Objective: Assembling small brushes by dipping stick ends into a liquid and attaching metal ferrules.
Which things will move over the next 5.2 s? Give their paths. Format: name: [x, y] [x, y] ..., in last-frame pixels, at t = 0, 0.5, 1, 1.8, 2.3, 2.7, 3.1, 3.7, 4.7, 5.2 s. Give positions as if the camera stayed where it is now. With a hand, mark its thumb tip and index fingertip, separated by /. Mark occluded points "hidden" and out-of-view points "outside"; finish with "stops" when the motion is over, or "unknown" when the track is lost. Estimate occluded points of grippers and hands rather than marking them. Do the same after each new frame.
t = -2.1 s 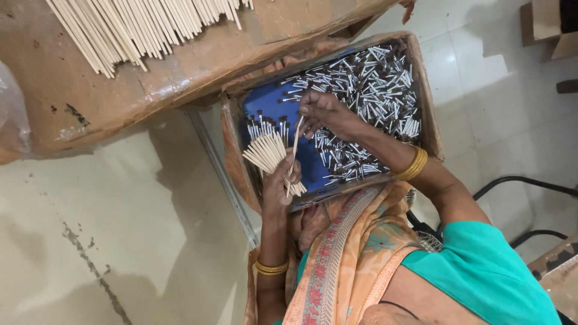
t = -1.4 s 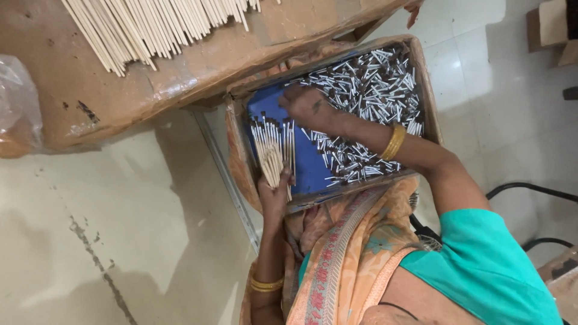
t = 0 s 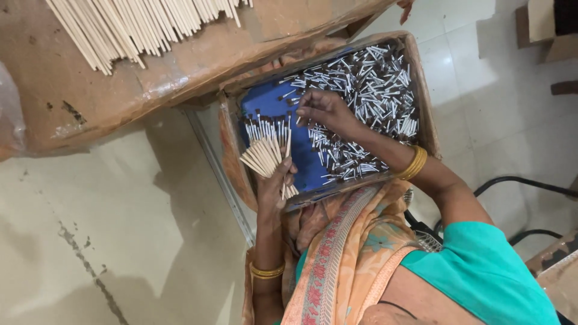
bundle of wooden sticks: [267, 162] [301, 170] [273, 166] [294, 166] [266, 163] [269, 162] [289, 166] [266, 162] stops
left hand: [288, 160]/[287, 151] [300, 167]/[297, 155] [287, 169]/[282, 161] [292, 168]/[288, 158] [285, 161]/[286, 153] [286, 162]/[290, 154] [293, 164]/[291, 151] [283, 160]/[285, 155] [282, 168]/[281, 164] [283, 159]/[286, 148]
right hand: [301, 112]/[300, 108] [305, 125]/[307, 128] [309, 109]/[301, 100] [298, 124]/[302, 127] [295, 113]/[295, 111] [306, 113]/[305, 116] [304, 121]/[305, 125] [291, 110]/[292, 108] [287, 109]/[288, 105] [298, 111]/[297, 113]

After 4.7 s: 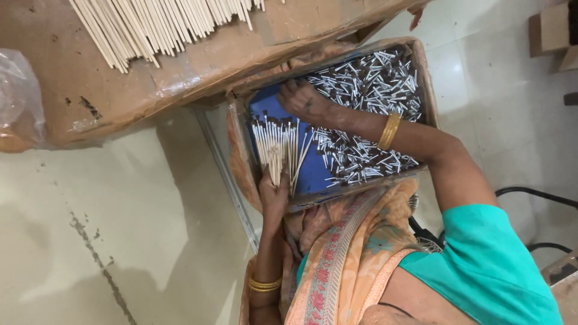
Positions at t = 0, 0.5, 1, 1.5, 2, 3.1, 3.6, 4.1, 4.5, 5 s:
bundle of wooden sticks: [275, 162] [271, 164] [291, 176] [244, 177] [265, 171] [269, 167] [277, 174] [269, 168] [273, 150] [269, 155]
handful of wooden sticks: hidden hidden hidden hidden hidden hidden outside outside [298, 139] hidden
left hand: [285, 171]/[284, 166] [287, 162]/[289, 151] [286, 178]/[283, 164] [260, 169]/[260, 164] [288, 168]/[286, 159] [289, 163]/[290, 153] [290, 170]/[289, 160] [286, 162]/[288, 158] [282, 150]/[293, 139] [282, 142]/[280, 135]
right hand: [291, 113]/[292, 109] [302, 114]/[302, 116] [301, 139]/[301, 135] [275, 132]/[273, 128] [298, 125]/[297, 127] [301, 120]/[300, 123] [376, 49]/[376, 24] outside [314, 149]/[310, 130] [302, 161]/[291, 141]

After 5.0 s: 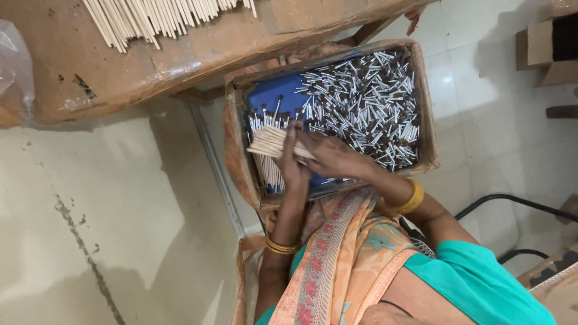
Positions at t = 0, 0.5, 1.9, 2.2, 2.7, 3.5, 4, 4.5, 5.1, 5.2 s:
bundle of wooden sticks: [278, 144] [293, 158] [265, 153] [273, 152] [277, 157] [269, 161] [273, 156] [276, 159] [261, 161] [259, 158]
left hand: [293, 131]/[291, 125] [322, 144]/[313, 136] [289, 158]/[285, 153] [298, 157]/[294, 147] [302, 162]/[302, 154] [291, 164]/[287, 159] [295, 159]/[296, 152] [300, 161]/[298, 152] [284, 164]/[278, 160] [284, 161]/[280, 154]
right hand: [310, 153]/[301, 133] [317, 125]/[297, 126] [321, 98]/[321, 91] [325, 110]/[325, 106] [327, 109]/[325, 111] [316, 112]/[308, 105] [320, 111]/[317, 113] [315, 124]/[315, 125] [306, 104]/[306, 98] [305, 106]/[305, 105]

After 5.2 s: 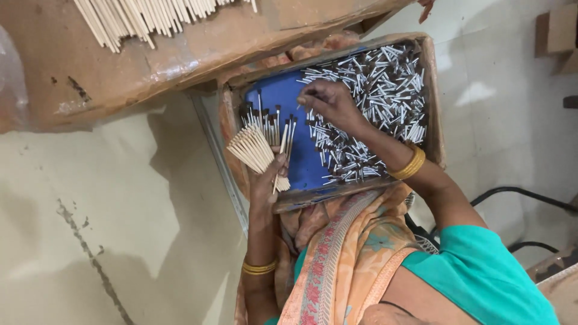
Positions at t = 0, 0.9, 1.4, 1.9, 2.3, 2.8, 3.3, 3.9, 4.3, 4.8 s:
bundle of wooden sticks: [256, 154] [265, 165] [263, 150] [298, 159] [274, 154] [268, 151] [298, 160] [270, 153] stops
left hand: [282, 157]/[278, 150] [287, 170]/[282, 165] [287, 153]/[286, 146] [296, 162]/[290, 153] [292, 158]/[288, 154] [289, 154]/[291, 147] [298, 162]/[289, 154] [294, 155]/[290, 146] [295, 154]/[296, 145] [297, 154]/[296, 147]
right hand: [302, 100]/[302, 98] [303, 92]/[300, 81] [305, 101]/[303, 102] [309, 115]/[310, 121] [306, 85]/[309, 73] [309, 101]/[307, 103] [305, 108]/[308, 110] [315, 79]/[317, 74] [318, 99]/[316, 102] [316, 107]/[318, 110]

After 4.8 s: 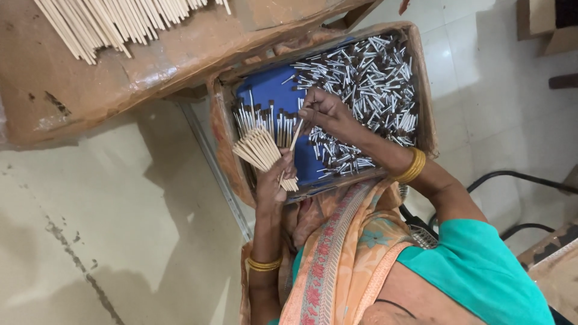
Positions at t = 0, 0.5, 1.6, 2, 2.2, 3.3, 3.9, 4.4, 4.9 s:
bundle of wooden sticks: [263, 154] [265, 161] [265, 158] [265, 159] [263, 159] [257, 155] [260, 151] [265, 151] [298, 164]
left hand: [288, 158]/[287, 151] [285, 164]/[283, 162] [291, 161]/[288, 151] [290, 163]/[291, 154] [288, 163]/[289, 154] [280, 155]/[277, 144] [284, 151]/[284, 144] [286, 153]/[290, 144] [293, 157]/[288, 147]
right hand: [303, 110]/[305, 112] [295, 89]/[289, 80] [301, 120]/[301, 122] [302, 114]/[301, 118] [302, 112]/[302, 116] [302, 81]/[301, 76] [309, 101]/[310, 97] [310, 102]/[308, 104] [303, 115]/[304, 117]

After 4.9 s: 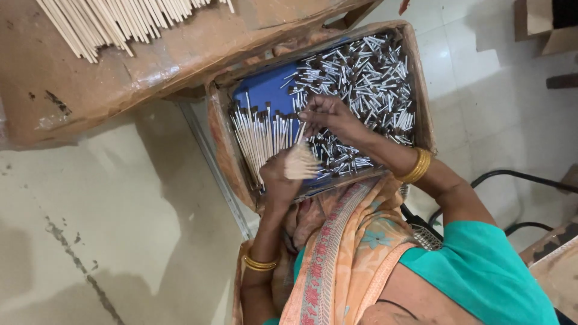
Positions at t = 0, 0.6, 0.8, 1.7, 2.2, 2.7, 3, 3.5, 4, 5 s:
bundle of wooden sticks: [299, 163] [281, 159] [274, 161] [292, 165] [262, 163] [261, 158] [272, 159] [250, 160] [261, 161] [288, 169]
left hand: [294, 157]/[289, 147] [280, 162]/[275, 151] [288, 165]/[283, 159] [292, 166]/[287, 157] [281, 166]/[279, 159] [287, 158]/[281, 151] [291, 161]/[286, 155] [274, 158]/[268, 149] [280, 161]/[283, 154] [296, 158]/[293, 151]
right hand: [305, 115]/[306, 117] [306, 106]/[295, 106] [290, 92]/[291, 88] [298, 120]/[299, 125] [294, 93]/[293, 88] [298, 112]/[295, 114] [294, 121]/[295, 124] [284, 93]/[283, 90] [298, 110]/[297, 113] [298, 117]/[297, 120]

